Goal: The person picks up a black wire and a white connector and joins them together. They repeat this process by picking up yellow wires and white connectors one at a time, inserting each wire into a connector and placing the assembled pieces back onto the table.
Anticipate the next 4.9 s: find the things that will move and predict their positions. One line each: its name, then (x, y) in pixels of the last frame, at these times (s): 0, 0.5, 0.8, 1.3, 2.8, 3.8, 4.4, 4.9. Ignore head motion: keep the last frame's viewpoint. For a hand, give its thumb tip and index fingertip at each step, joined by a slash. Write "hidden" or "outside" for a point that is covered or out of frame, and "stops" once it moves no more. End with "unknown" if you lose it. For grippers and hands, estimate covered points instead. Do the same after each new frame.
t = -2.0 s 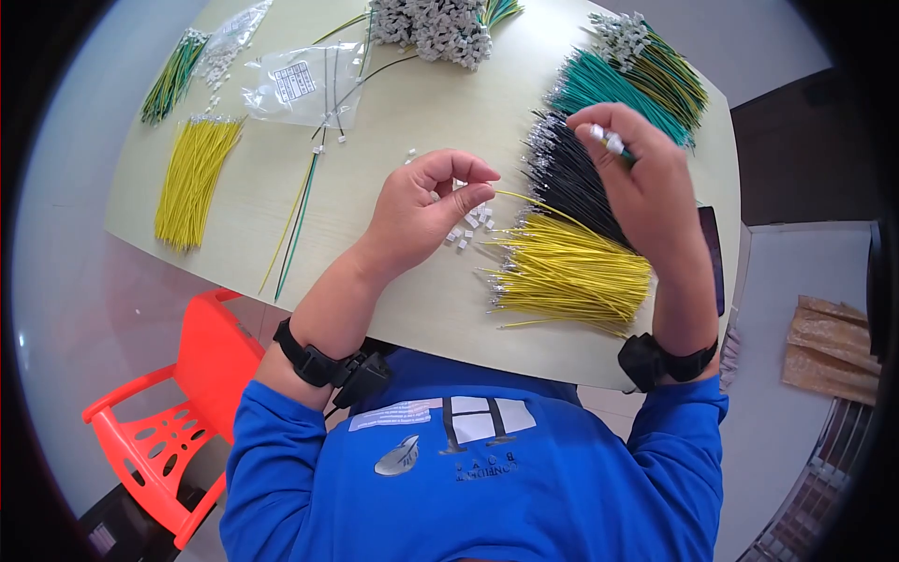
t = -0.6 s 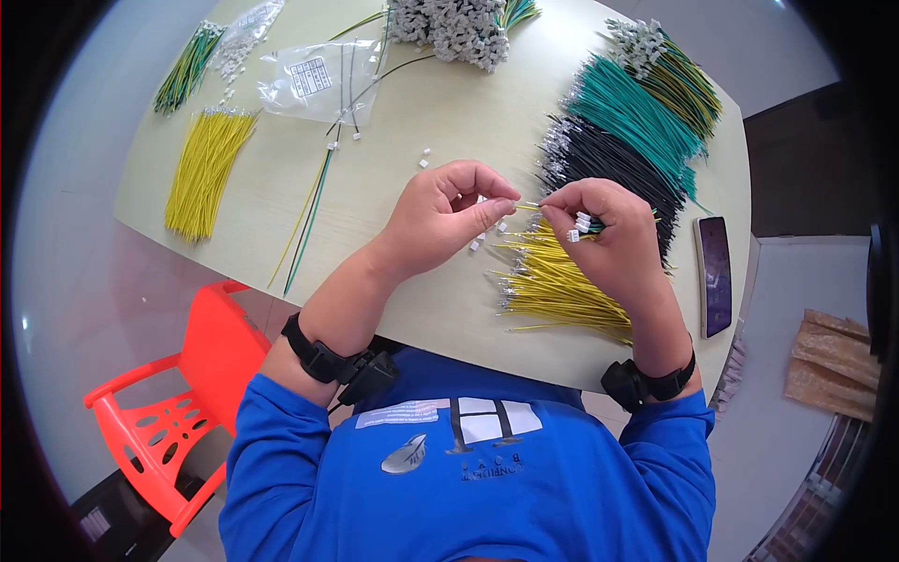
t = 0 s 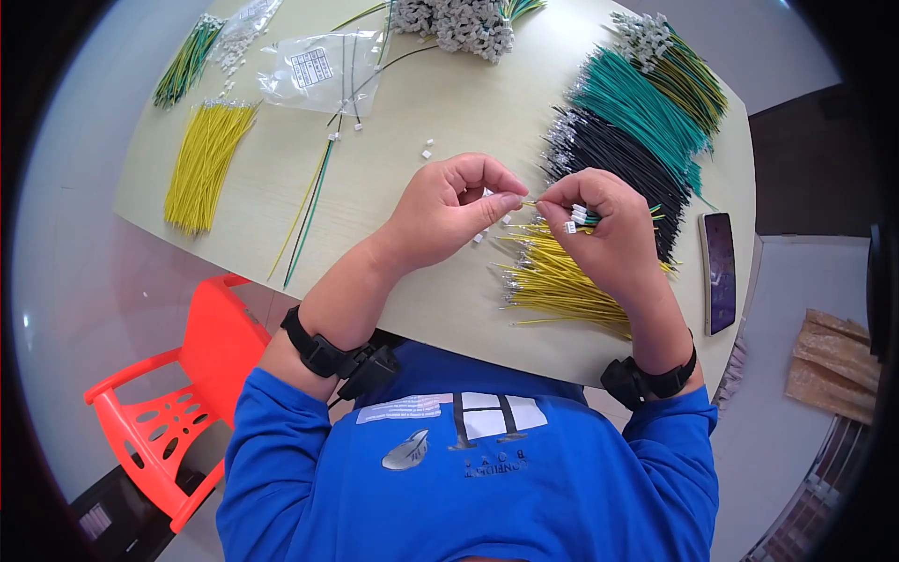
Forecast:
bunch of assembled wires with white connectors: (583, 218) (578, 219) (571, 225) (573, 220) (560, 235) (561, 232) (562, 225) (567, 223)
left hand: (510, 205)/(516, 195) (510, 206)/(515, 195) (508, 205)/(512, 197) (511, 210)/(515, 204) (516, 210)/(513, 207) stops
right hand: (549, 210)/(554, 204) (545, 210)/(550, 203) (544, 214)/(547, 207) (559, 228)/(549, 209) (541, 219)/(542, 213) (535, 212)/(539, 208) (541, 213)/(540, 204) (543, 219)/(545, 208)

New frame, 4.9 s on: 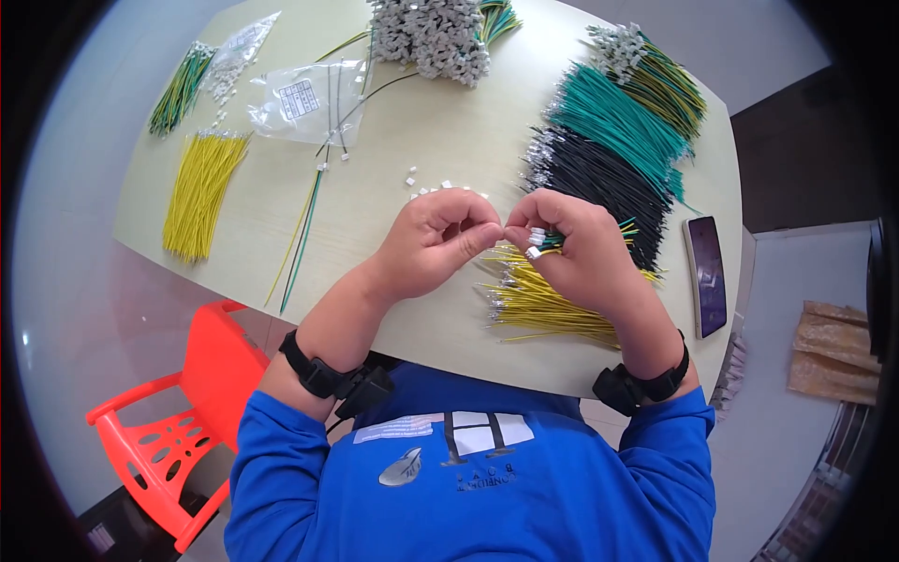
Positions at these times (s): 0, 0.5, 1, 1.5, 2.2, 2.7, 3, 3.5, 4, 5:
bunch of assembled wires with white connectors: (545, 242) (606, 114) (607, 110) (592, 183) (555, 234) (549, 236) (546, 239) (544, 242) (544, 239) (555, 230)
white connector: (501, 228) (483, 204) (485, 198) (486, 203) (490, 212) (492, 211) (494, 209) (495, 217) (496, 225) (515, 209)
yellow wire: hidden (517, 229) (518, 220) (504, 219) (505, 224) (502, 221) (502, 218) (499, 227) hidden hidden
black wire: hidden (524, 213) (521, 204) (517, 208) (506, 217) (503, 216) (504, 215) (500, 224) hidden hidden
green wire: hidden hidden hidden hidden (509, 211) (504, 213) (503, 213) (501, 221) (503, 228) hidden
left hand: (498, 232)/(493, 235) (474, 208)/(477, 213) (477, 200)/(481, 202) (479, 204)/(482, 209) (486, 212)/(492, 221) (487, 212)/(494, 218) (489, 215)/(493, 216) (492, 225)/(492, 223) (494, 231)/(491, 232) (488, 222)/(481, 217)
right hand: (521, 239)/(523, 229) (597, 121)/(604, 113) (597, 116)/(600, 103) (560, 166)/(558, 154) (521, 215)/(528, 213) (516, 220)/(525, 217) (519, 221)/(524, 216) (517, 228)/(519, 222) (509, 228)/(520, 229) (532, 220)/(537, 206)

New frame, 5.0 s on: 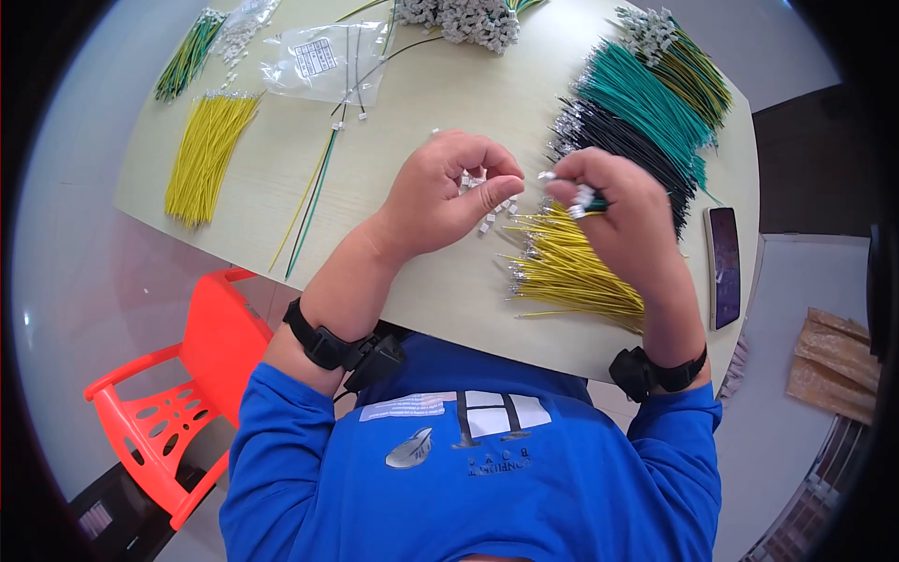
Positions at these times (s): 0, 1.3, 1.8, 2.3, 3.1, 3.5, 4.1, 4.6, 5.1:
bunch of assembled wires with white connectors: (587, 201) (554, 220) (584, 195) (585, 208) (582, 214) (571, 218) (565, 215) stops
white connector: hidden (521, 175) (512, 174) (521, 187) (528, 199) stops
left hand: (517, 187)/(509, 182) (514, 185)/(517, 174) (515, 183)/(518, 160) (512, 191)/(525, 176) (521, 204)/(526, 189) (522, 213)/(525, 196) (522, 203)/(519, 199) (523, 208)/(517, 207) (526, 203)/(523, 206)
right hand: (564, 188)/(570, 174) (555, 229)/(542, 211) (567, 204)/(558, 184) (565, 213)/(557, 198) (553, 213)/(560, 204) (544, 216)/(553, 208) (549, 221)/(547, 208) (556, 226)/(546, 211) (556, 222)/(549, 206)

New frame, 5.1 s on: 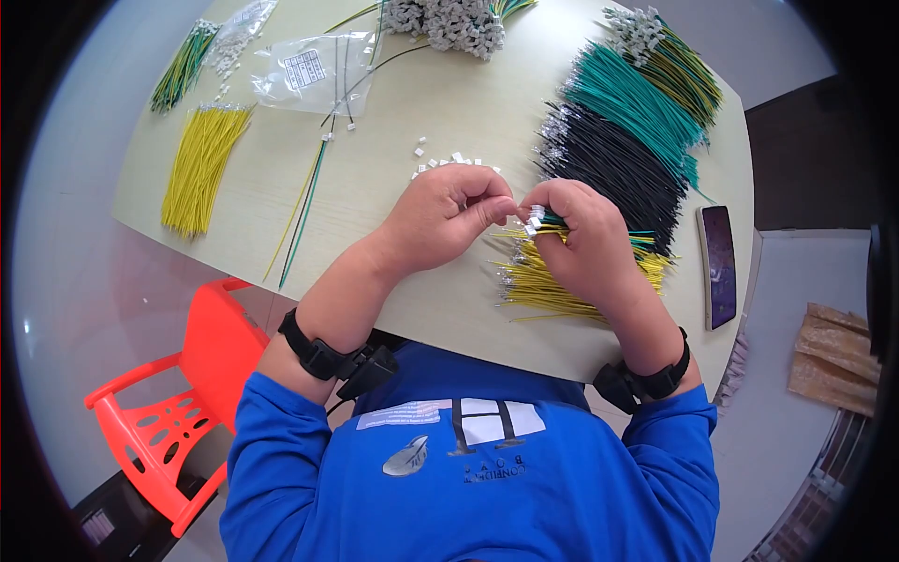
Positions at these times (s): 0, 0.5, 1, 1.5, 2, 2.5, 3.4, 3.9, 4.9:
bunch of assembled wires with white connectors: (545, 219) (623, 169) (614, 175) (580, 217) (564, 225) (565, 212) (559, 227) (565, 227) (558, 230)
yellow wire: (518, 211) (544, 212) (547, 207) (526, 206) (520, 211) (523, 208) (518, 204) (522, 207) hidden
right hand: (542, 227)/(533, 211) (598, 167)/(606, 160) (585, 171)/(591, 165) (551, 212)/(553, 204) (548, 231)/(538, 212) (537, 220)/(542, 210) (539, 218)/(532, 205) (553, 231)/(539, 208) (528, 217)/(538, 210)

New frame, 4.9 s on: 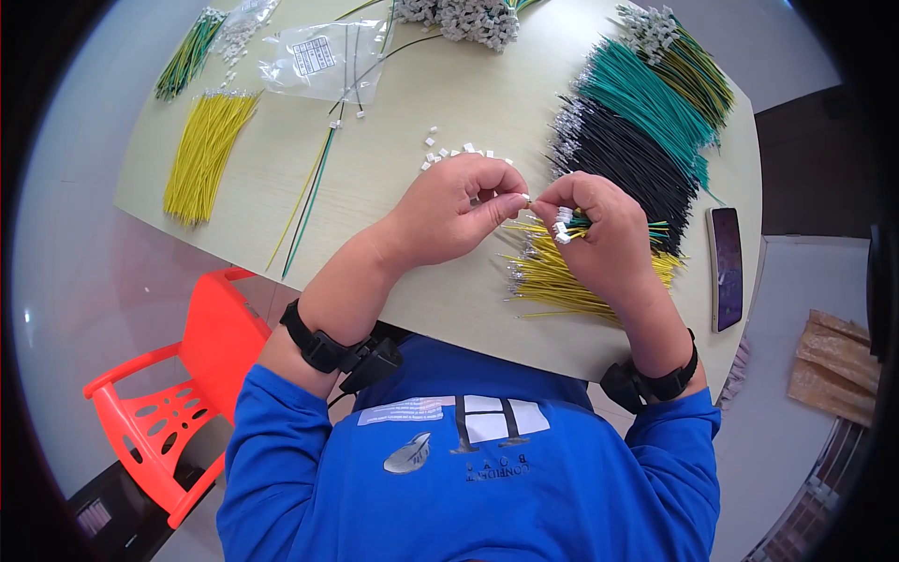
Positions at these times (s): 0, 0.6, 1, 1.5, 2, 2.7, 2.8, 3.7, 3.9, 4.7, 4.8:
bunch of assembled wires with white connectors: (572, 225) (570, 227) (570, 225) (567, 233) (606, 190) (624, 91) (636, 92) (599, 212) (597, 214) (586, 219) (584, 220)
black wire: (531, 202) (532, 207) (532, 205) (540, 197) (548, 190) (556, 197) (556, 195) (541, 191) (540, 195) stops
right hand: (541, 211)/(551, 204) (557, 228)/(547, 206) (545, 213)/(550, 206) (541, 211)/(545, 207) (580, 177)/(584, 165) (614, 95)/(619, 85) (621, 92)/(626, 86) (560, 196)/(566, 190) (557, 198)/(565, 193) (547, 201)/(561, 199) (546, 201)/(560, 199)

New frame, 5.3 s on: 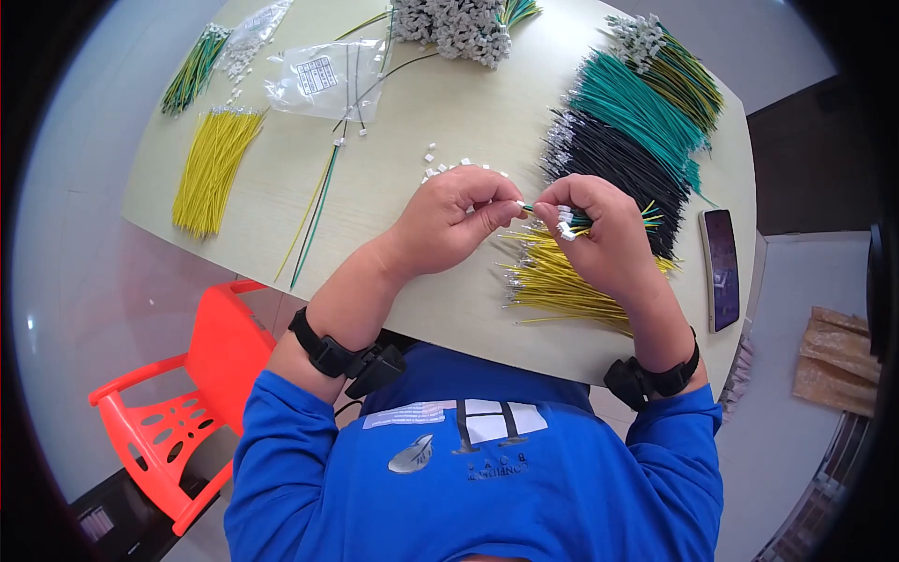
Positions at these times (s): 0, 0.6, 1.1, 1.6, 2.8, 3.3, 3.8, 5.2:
bunch of assembled wires with white connectors: (573, 222) (561, 237) (565, 216) (608, 226) (582, 212) (577, 218) (580, 215) (565, 228)
white connector: (521, 204) (519, 212) (520, 197) (579, 211) (548, 195) (543, 200) (547, 195) (532, 209)
green wire: (530, 207) (526, 215) (536, 201) (593, 217) (561, 201) (558, 207) (560, 203) (545, 216)
left hand: (517, 212)/(516, 213) (517, 221)/(512, 217) (514, 209)/(511, 201) (507, 210)/(508, 204) (512, 201)/(518, 184) (514, 198)/(525, 184) (510, 202)/(516, 192) (512, 212)/(519, 202)
right hand: (542, 213)/(550, 208) (538, 221)/(542, 216) (549, 205)/(551, 194) (591, 226)/(596, 215) (553, 209)/(558, 194) (544, 214)/(552, 202) (546, 209)/(555, 199) (536, 221)/(545, 212)

